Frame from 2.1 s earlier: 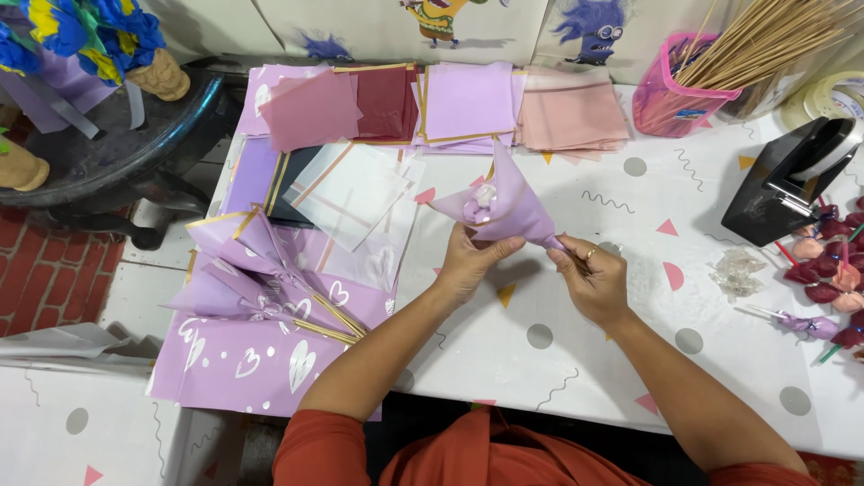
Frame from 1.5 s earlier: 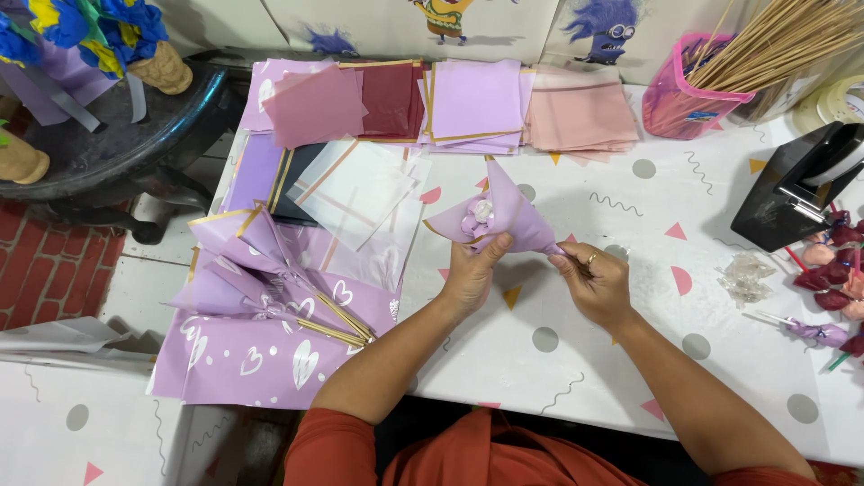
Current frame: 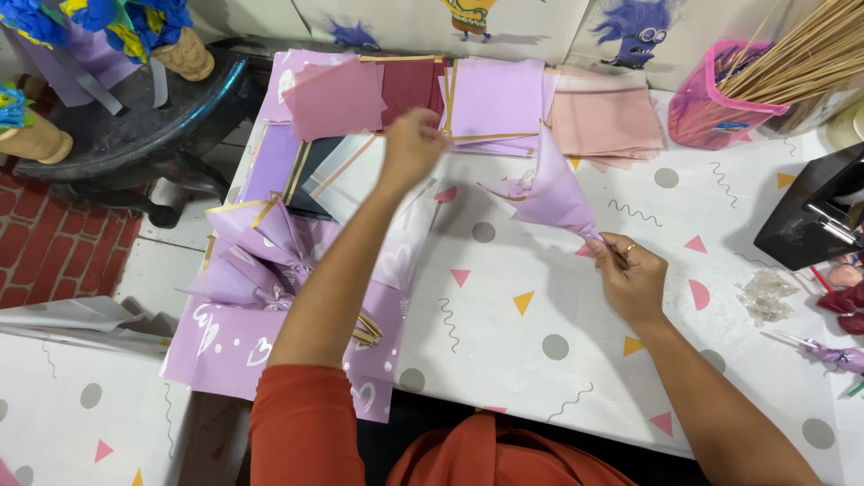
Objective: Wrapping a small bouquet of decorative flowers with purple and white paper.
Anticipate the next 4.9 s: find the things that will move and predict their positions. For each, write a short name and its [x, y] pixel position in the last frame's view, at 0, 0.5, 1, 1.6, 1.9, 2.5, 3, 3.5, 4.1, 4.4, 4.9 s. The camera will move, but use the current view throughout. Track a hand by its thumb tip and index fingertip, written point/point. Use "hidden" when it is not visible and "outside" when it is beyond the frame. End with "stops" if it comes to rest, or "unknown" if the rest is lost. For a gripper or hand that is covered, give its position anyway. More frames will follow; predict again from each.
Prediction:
small lilac flower bouquet in gold-edged paper cone: [553, 197] [542, 207] [539, 208] [555, 196] [585, 183] [580, 185] [557, 193] [531, 226] [529, 227] [540, 227] [530, 240]
square purple wrapping sheet with white hearts: [294, 82] [294, 82] [292, 73] [302, 14] [427, 154] [504, 233] [508, 241] [504, 198] [510, 200] [518, 202] [506, 226]
left hand: [442, 143]/[436, 117] [275, 112]/[252, 120] [264, 110]/[263, 110] [328, 43]/[331, 42] [481, 161]/[485, 160] [470, 219]/[444, 192] [479, 222]/[447, 194] [480, 212]/[475, 190] [482, 214]/[482, 198] [435, 203]/[471, 193] [460, 203]/[487, 195]
right hand: [593, 239]/[592, 241] [582, 243]/[583, 245] [582, 243]/[584, 246] [597, 239]/[593, 237] [613, 235]/[608, 234] [608, 240]/[602, 238] [588, 243]/[587, 241] [577, 258]/[581, 260] [578, 258]/[580, 261] [584, 259]/[582, 262] [575, 269]/[574, 274]

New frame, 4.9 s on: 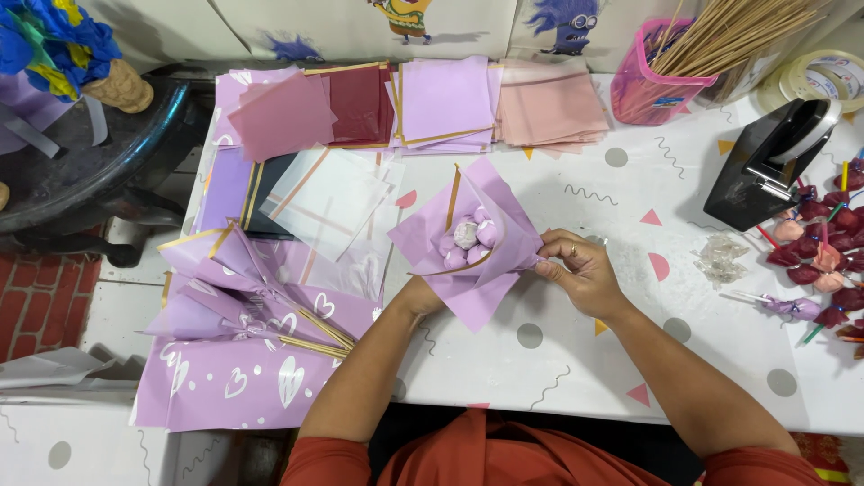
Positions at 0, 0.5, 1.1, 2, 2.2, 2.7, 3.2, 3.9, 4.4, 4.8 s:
small lilac flower bouquet in gold-edged paper cone: [489, 240] [490, 235] [487, 230] [490, 242] [486, 244] [486, 274] [484, 276] [482, 273] stops
square purple wrapping sheet with white hearts: [458, 232] [457, 227] [455, 222] [454, 226] [452, 229] [445, 259] [445, 261] [440, 261] stops
left hand: [414, 213]/[441, 201] [401, 249]/[416, 235] [423, 283]/[432, 262] [502, 300]/[517, 260] [512, 303]/[516, 268] [509, 276]/[508, 248] [453, 279]/[447, 259] [441, 288]/[428, 273] [438, 285]/[423, 276] [486, 235]/[471, 230]
right hand: [536, 263]/[536, 268] [537, 260]/[536, 267] [535, 259]/[540, 237] [525, 269]/[534, 234] [526, 268]/[534, 234] [525, 283]/[529, 245] [522, 288]/[527, 254] [535, 269]/[530, 263] [516, 290]/[541, 262] [516, 285]/[525, 254]

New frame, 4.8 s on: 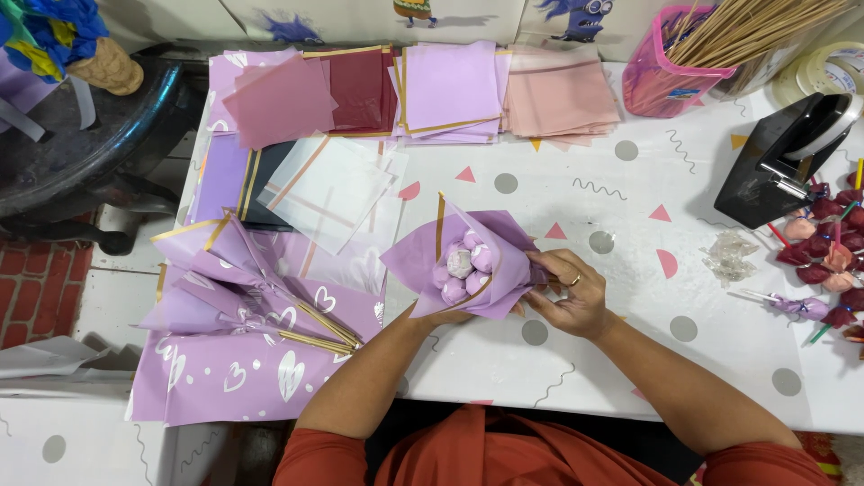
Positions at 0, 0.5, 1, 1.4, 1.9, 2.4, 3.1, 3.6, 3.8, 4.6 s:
small lilac flower bouquet in gold-edged paper cone: [481, 266] [481, 263] [481, 266] [479, 263] [476, 266] [476, 264] [512, 247] [510, 243] [491, 259] [504, 257]
square purple wrapping sheet with white hearts: [437, 257] [438, 255] [432, 258] [430, 256] [428, 259] [426, 259] [461, 242] [462, 231] [442, 247] [455, 250]
left hand: [489, 230]/[475, 225] [499, 223]/[486, 224] [493, 227]/[481, 234] [475, 229]/[465, 241] [495, 233]/[470, 226] [518, 275]/[499, 230] [360, 271]/[423, 175] [434, 322]/[482, 235] [525, 306]/[516, 277] [505, 331]/[509, 248]
right hand: [522, 285]/[532, 253] [523, 280]/[521, 258] [524, 286]/[531, 270] [515, 285]/[530, 275] [527, 283]/[531, 280] [519, 278]/[535, 260] [561, 262]/[569, 247] [561, 258]/[570, 248] [540, 270]/[548, 255] [550, 269]/[559, 247]

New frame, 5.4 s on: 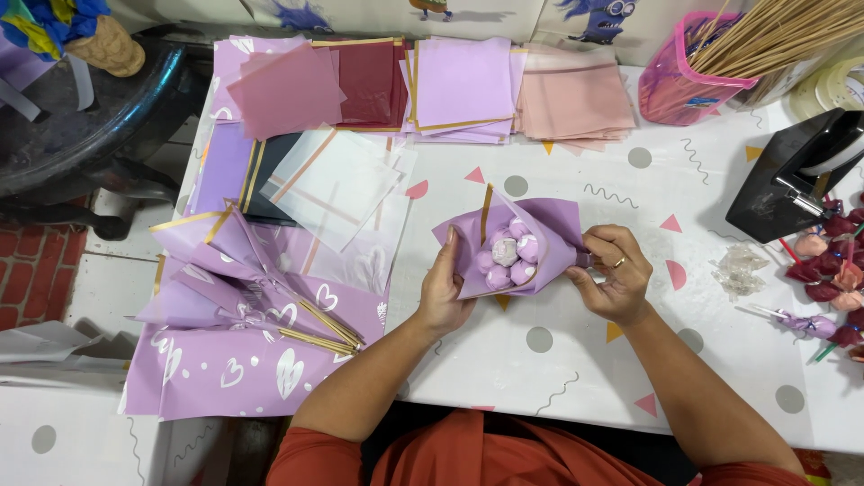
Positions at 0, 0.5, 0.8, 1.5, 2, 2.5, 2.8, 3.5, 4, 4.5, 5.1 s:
small lilac flower bouquet in gold-edged paper cone: [522, 252] [522, 253] [527, 250] [517, 268] [517, 268] [515, 265] [512, 266] [507, 265] [504, 257] [504, 258] [536, 246]
square purple wrapping sheet with white hearts: [474, 243] [472, 245] [476, 242] [467, 257] [464, 260] [462, 257] [459, 255] [454, 259] [451, 254] [451, 255] [479, 247]
left hand: [451, 232]/[488, 218] [392, 234]/[489, 215] [408, 226]/[484, 215] [539, 315]/[538, 276] [536, 303]/[536, 263] [456, 298]/[460, 268] [456, 303]/[460, 272] [459, 310]/[463, 278] [537, 300]/[537, 254] [533, 301]/[533, 255] [386, 239]/[429, 197]
right hand: [566, 265]/[577, 239] [571, 262]/[575, 242] [576, 262]/[580, 244] [566, 271]/[571, 254] [567, 274]/[577, 255] [561, 275]/[569, 249] [545, 277]/[577, 247] [558, 275]/[563, 273] [547, 269]/[554, 247] [552, 270]/[556, 257] [586, 264]/[590, 252]

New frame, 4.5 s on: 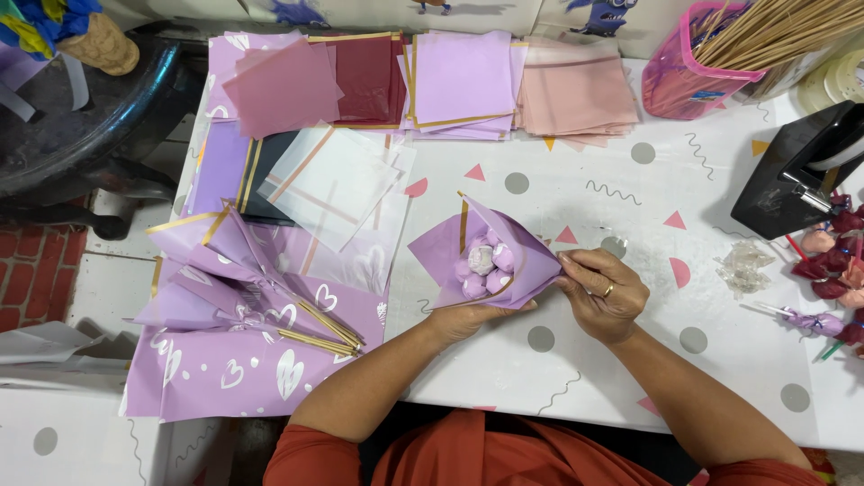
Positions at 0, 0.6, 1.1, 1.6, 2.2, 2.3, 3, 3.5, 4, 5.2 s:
small lilac flower bouquet in gold-edged paper cone: [504, 259] [536, 247] [531, 259] [535, 255] [491, 240] [491, 239] [502, 256] [507, 252] stops
square purple wrapping sheet with white hearts: [450, 257] [478, 248] [478, 253] [480, 250] [466, 249] [469, 249] [440, 256] [441, 253] [440, 253] [440, 261]
left hand: [533, 303]/[534, 256] [383, 243]/[427, 198] [388, 219]/[422, 230] [415, 224]/[440, 254] [372, 233]/[394, 203] [413, 213]/[437, 194] [518, 275]/[523, 246] [523, 266]/[525, 247] [521, 262]/[524, 252] [517, 248]/[515, 258]
right hand: [553, 271]/[557, 259] [588, 265]/[592, 253] [590, 269]/[595, 260] [593, 264]/[597, 255] [537, 255]/[541, 245] [535, 254]/[539, 245] [534, 262]/[536, 255] [534, 256]/[535, 252] [536, 263]/[537, 251] [848, 194]/[844, 200]

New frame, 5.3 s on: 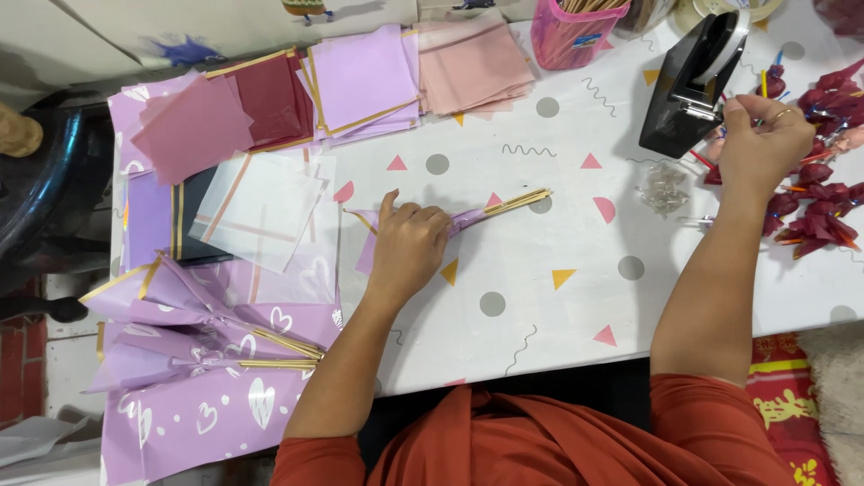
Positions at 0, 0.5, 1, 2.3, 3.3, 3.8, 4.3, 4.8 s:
strip of clear tape: [722, 90] [711, 91] [712, 120] [473, 213] [462, 219] [459, 220] stops
right hand: [733, 102]/[738, 101] [712, 95]/[711, 102] [732, 99]/[734, 112] [473, 208]/[473, 212] [465, 221]/[461, 217] [467, 225]/[459, 216] [466, 228]/[458, 216] [466, 228]/[463, 208]

